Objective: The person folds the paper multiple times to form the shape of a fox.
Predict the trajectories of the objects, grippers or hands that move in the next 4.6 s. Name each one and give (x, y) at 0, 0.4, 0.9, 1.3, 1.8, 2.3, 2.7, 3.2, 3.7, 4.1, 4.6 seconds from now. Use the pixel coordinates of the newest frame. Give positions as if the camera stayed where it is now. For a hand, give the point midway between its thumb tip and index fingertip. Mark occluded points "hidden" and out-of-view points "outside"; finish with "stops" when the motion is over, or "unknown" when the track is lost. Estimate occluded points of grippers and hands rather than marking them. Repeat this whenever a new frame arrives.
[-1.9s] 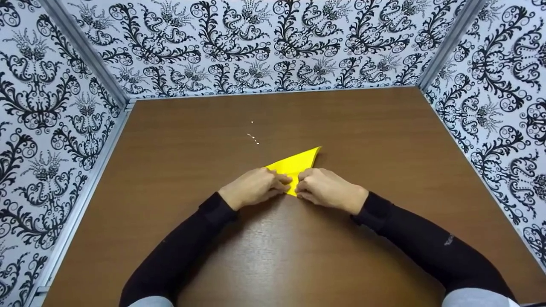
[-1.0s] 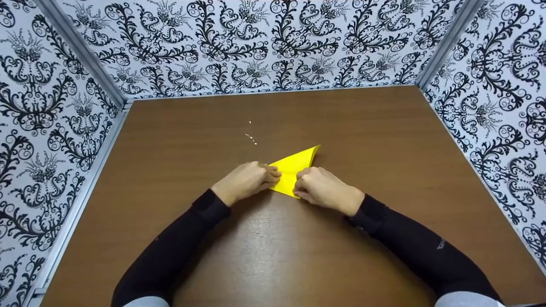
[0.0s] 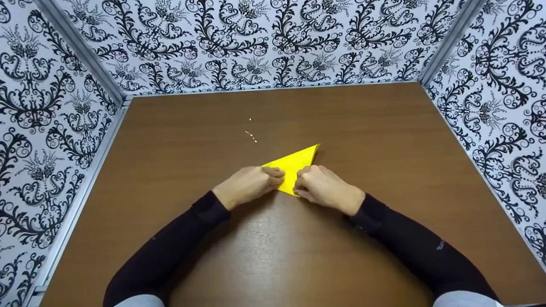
left hand: (283, 187) (279, 181) (274, 178) (265, 176) (246, 177) (231, 178) (251, 175) (283, 188) (281, 192) stops
right hand: (300, 196) (300, 196) (299, 195) (299, 196) (298, 195) (298, 195) (298, 195) (298, 196) (298, 196) (297, 195) (289, 164)

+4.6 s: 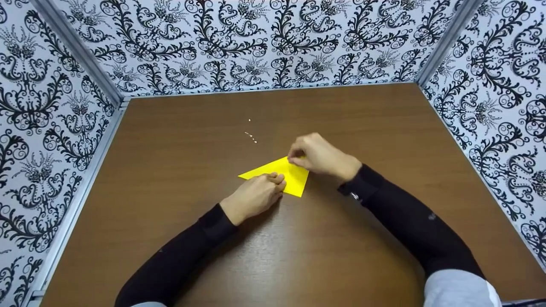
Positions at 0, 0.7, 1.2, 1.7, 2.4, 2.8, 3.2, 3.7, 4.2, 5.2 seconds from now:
left hand: (282, 194) (282, 194) (283, 193) (283, 193) (281, 194) (282, 194) (281, 194) (281, 195) (280, 192) (266, 176)
right hand: (290, 164) (272, 165) (284, 161) (300, 155) (317, 148) (319, 147) (324, 143) (308, 153) (304, 165) (304, 162)

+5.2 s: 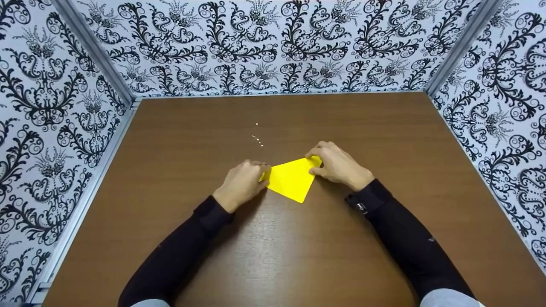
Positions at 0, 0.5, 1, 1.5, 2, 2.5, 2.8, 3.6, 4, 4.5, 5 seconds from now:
yellow origami paper: (291, 177) (292, 177) (292, 179) (293, 174) (288, 168) (289, 150) (289, 148) (290, 151) (291, 157) stops
left hand: (271, 180) (270, 180) (270, 179) (266, 177) (266, 159) (288, 141) (294, 139) (293, 142) (297, 147) stops
right hand: (310, 167) (313, 166) (321, 163) (322, 159) (324, 151) (326, 142) (327, 141) (313, 138) (304, 150) stops

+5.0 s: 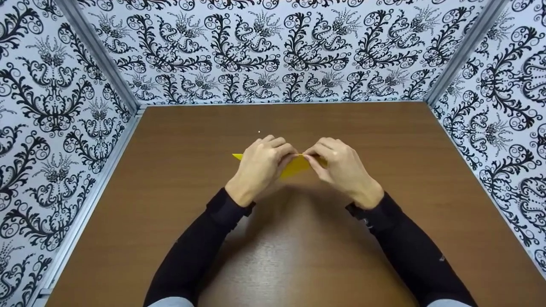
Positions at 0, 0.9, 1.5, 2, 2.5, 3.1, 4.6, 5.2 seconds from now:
yellow origami paper: (293, 166) (283, 151) (289, 158) (293, 169) (298, 168) (299, 165) (310, 152) (301, 167)
left hand: (298, 156) (281, 145) (290, 153) (299, 159) (302, 161) (295, 158) (257, 130) (277, 150)
right hand: (307, 159) (328, 146) (315, 150) (306, 159) (306, 161) (311, 159) (330, 146) (320, 157)

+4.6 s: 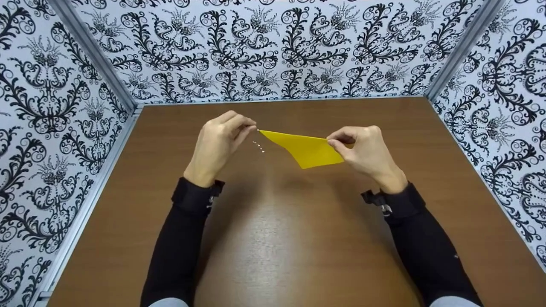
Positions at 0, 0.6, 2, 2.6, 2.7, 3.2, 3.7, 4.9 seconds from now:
yellow origami paper: (310, 150) (301, 166) (294, 178) stops
left hand: (255, 129) (275, 148) (262, 168) (265, 165) (269, 166) (285, 180) (286, 187) (286, 186)
right hand: (329, 144) (320, 156) (326, 165) (326, 163) (324, 163) (309, 186) (302, 201) (301, 203)

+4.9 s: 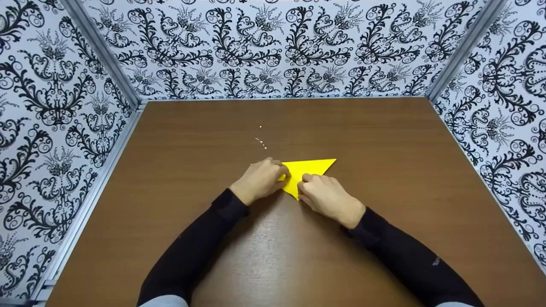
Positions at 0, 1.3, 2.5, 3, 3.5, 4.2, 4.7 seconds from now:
left hand: (288, 182) (287, 182) (287, 180) (284, 179) (280, 177) stops
right hand: (302, 198) (301, 192) (299, 189) (300, 182) (296, 169) stops

